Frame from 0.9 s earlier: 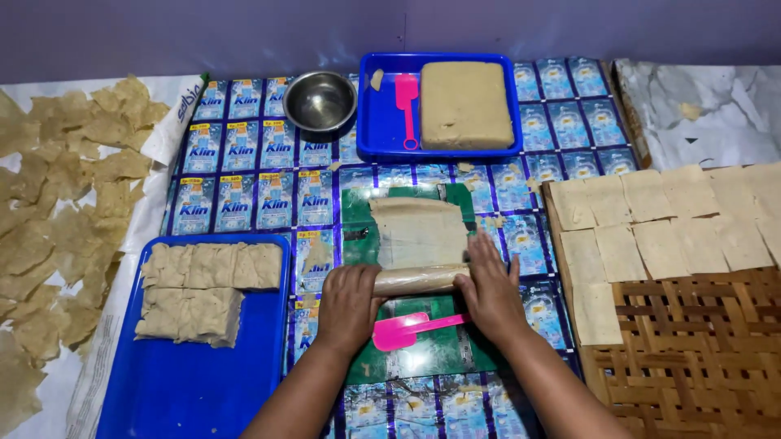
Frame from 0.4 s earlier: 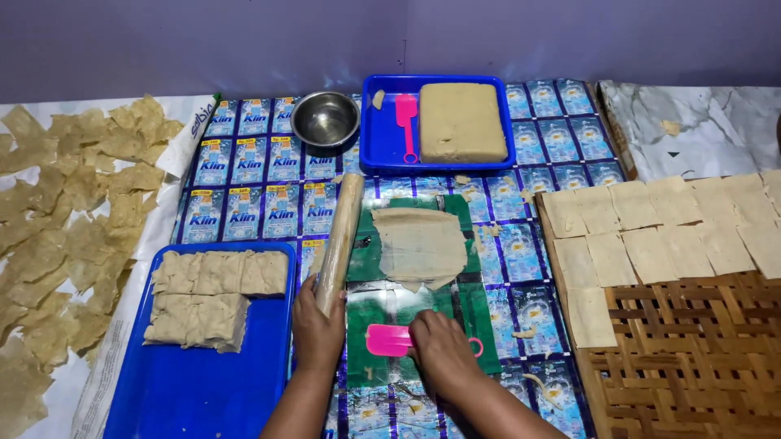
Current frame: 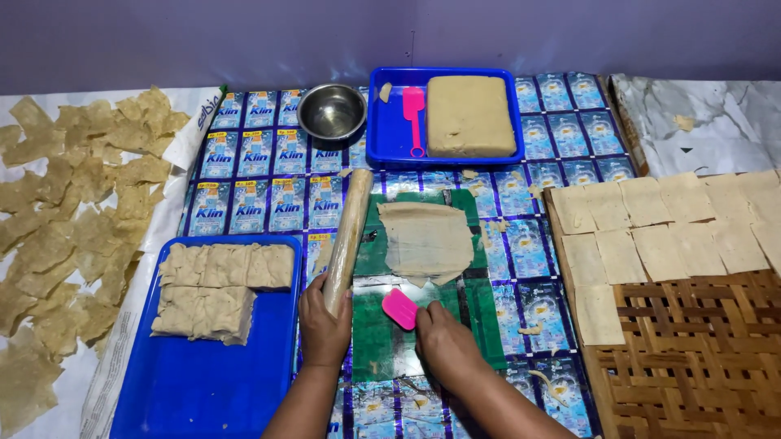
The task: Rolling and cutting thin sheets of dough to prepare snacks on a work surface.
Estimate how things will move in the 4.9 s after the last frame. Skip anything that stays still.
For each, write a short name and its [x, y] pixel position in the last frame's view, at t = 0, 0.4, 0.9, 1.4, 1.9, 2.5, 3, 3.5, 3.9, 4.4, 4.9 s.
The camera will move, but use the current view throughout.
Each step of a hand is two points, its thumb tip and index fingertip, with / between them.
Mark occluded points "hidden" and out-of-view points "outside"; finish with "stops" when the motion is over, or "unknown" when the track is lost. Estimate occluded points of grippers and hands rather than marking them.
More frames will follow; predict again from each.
pink plastic spatula: [426, 332] [477, 327] [467, 317] [462, 290] [471, 258] [538, 256] [532, 239] [532, 226] [524, 223] [501, 223] [452, 226]
right hand: [424, 334]/[420, 318] [476, 327]/[485, 326] [464, 314]/[474, 313] [458, 284]/[469, 284] [465, 250]/[475, 253] [526, 248]/[517, 234] [507, 240]/[511, 238] [507, 230]/[510, 227] [501, 230]/[503, 226] [477, 230]/[479, 227] [427, 238]/[433, 232]

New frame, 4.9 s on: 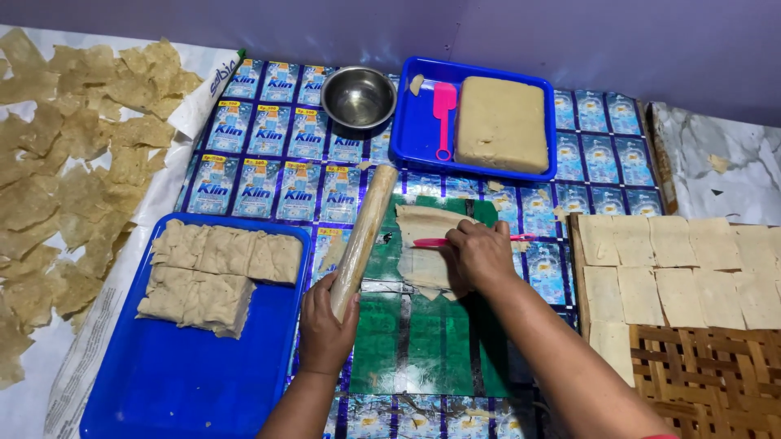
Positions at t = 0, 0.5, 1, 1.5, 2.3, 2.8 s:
pink plastic spatula: [475, 240] [455, 340] [415, 346] [416, 320] [556, 294] [535, 285]
left hand: [355, 298]/[334, 276] [353, 298]/[333, 276] [358, 309]/[365, 293] stops
right hand: [446, 248]/[453, 243] [447, 332]/[454, 331] [411, 327]/[426, 323] [412, 299]/[422, 294] [536, 291]/[528, 284] [510, 293]/[511, 289]

